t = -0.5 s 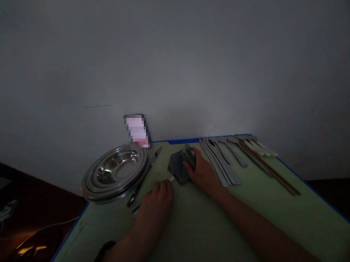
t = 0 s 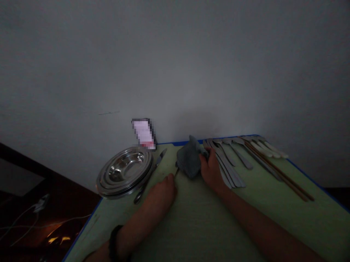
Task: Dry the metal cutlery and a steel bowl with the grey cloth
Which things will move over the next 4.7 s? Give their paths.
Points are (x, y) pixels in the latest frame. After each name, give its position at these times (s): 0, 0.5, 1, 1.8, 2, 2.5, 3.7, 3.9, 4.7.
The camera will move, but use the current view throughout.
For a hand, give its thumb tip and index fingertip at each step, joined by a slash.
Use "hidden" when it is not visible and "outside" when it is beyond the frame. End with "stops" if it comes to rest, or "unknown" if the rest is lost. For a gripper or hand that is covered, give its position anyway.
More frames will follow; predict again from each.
steel table knife: (168, 187) (178, 176) (177, 176) (187, 166) (189, 170) (186, 153) (186, 156) (185, 156) (183, 159)
grey cloth: (190, 158) (193, 153) (183, 158) (193, 156) (193, 155) (193, 152) (181, 162) (181, 161) (181, 164)
left hand: (171, 187)/(173, 185) (180, 168)/(176, 169) (182, 174)/(183, 174) (188, 175)/(185, 175) (193, 183)/(192, 181) (183, 173)/(186, 168) (190, 178)/(190, 191) (189, 175)/(190, 190) (190, 177)/(189, 194)
right hand: (203, 154)/(203, 151) (203, 153)/(202, 150) (192, 159)/(189, 157) (201, 153)/(197, 150) unknown

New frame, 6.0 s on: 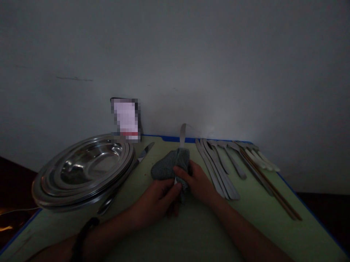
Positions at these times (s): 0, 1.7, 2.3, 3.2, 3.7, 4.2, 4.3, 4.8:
steel table knife: (178, 166) (180, 204) (177, 205) (180, 202) (177, 192) (183, 190) (182, 182) (181, 164)
grey cloth: (172, 167) (187, 160) (191, 159) (193, 159) (185, 162) (192, 157) (187, 160) (179, 162)
left hand: (184, 184)/(178, 203) (175, 228)/(161, 231) (179, 225)/(163, 233) (183, 219)/(167, 231) (184, 205)/(175, 218) (187, 223)/(176, 224) (186, 207)/(174, 215) (179, 182)/(173, 200)
right hand: (174, 168)/(173, 165) (197, 153)/(190, 151) (200, 152)/(192, 156) (203, 154)/(195, 153) (193, 153)/(188, 157) (199, 150)/(192, 154) (193, 152)/(189, 154) (177, 166)/(180, 157)

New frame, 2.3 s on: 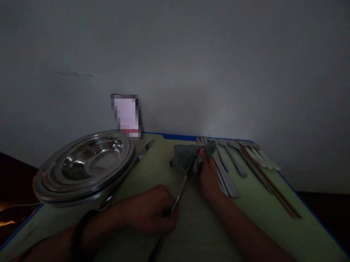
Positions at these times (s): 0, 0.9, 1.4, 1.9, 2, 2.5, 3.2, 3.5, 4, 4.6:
steel table knife: (177, 202) (180, 199) (178, 190) (183, 187) (183, 179) (181, 162) (183, 160) (178, 165) (178, 165) (181, 176)
grey cloth: (191, 157) (194, 157) (185, 160) (192, 155) (187, 157) (179, 160) (178, 162) (175, 164) (176, 162) (182, 158)
left hand: (179, 221)/(164, 229) (183, 216)/(167, 227) (185, 202)/(175, 215) (188, 220)/(176, 220) (186, 204)/(174, 212) (179, 179)/(173, 197) (180, 181)/(176, 197) (181, 189)/(172, 204) (181, 182)/(175, 197) (182, 199)/(184, 199)
right hand: (201, 150)/(192, 154) (203, 152)/(195, 151) (194, 151)/(188, 155) (200, 148)/(193, 152) (193, 150)/(190, 152) (177, 163)/(181, 155) (174, 168)/(179, 156) (178, 161)/(177, 167) (177, 161)/(176, 165) (187, 153)/(184, 160)

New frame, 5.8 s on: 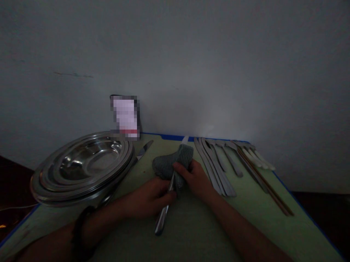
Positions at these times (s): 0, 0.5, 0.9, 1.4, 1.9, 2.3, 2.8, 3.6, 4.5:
steel table knife: (172, 186) (175, 192) (175, 187) (175, 184) (177, 190) (177, 191) (177, 194) (178, 193) (175, 197)
grey cloth: (174, 164) (177, 162) (179, 161) (179, 160) (188, 156) (183, 156) (186, 160) (190, 161) (190, 163)
left hand: (176, 195)/(170, 205) (178, 204)/(166, 216) (178, 198)/(171, 208) (180, 194)/(170, 207) (180, 204)/(168, 214) (182, 201)/(170, 214) (180, 206)/(169, 215) (181, 203)/(170, 215) (181, 204)/(166, 217)

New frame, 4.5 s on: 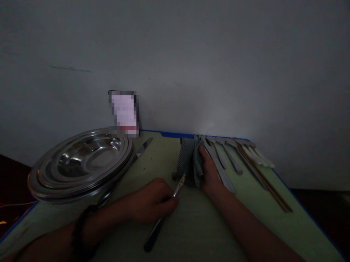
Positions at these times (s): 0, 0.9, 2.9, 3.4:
steel table knife: (176, 194) (176, 196) (181, 171) (180, 168)
grey cloth: (190, 160) (191, 159) hidden (183, 159)
left hand: (181, 201)/(166, 214) (178, 205)/(163, 219) (180, 182)/(176, 195) (180, 181)/(176, 196)
right hand: (198, 145)/(191, 148) (200, 147)/(194, 158) unknown

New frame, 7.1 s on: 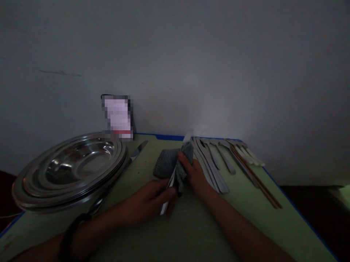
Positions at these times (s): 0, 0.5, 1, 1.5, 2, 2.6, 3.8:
steel table knife: (175, 173) (181, 189) (180, 165) (177, 161) (180, 160) (176, 157) (176, 160)
grey cloth: (174, 164) (186, 160) (180, 160) (176, 161) (176, 160) (168, 165) (169, 172)
left hand: (177, 193)/(176, 203) (168, 231)/(167, 231) (178, 199)/(177, 204) (177, 190)/(172, 204) (171, 177)/(167, 194) (171, 176)/(168, 191) (172, 185)/(170, 197)
right hand: (179, 154)/(179, 169) (199, 145)/(185, 147) (187, 149)/(178, 153) (196, 147)/(180, 152) (192, 148)/(187, 147) (182, 155)/(179, 154) (166, 175)/(166, 163)

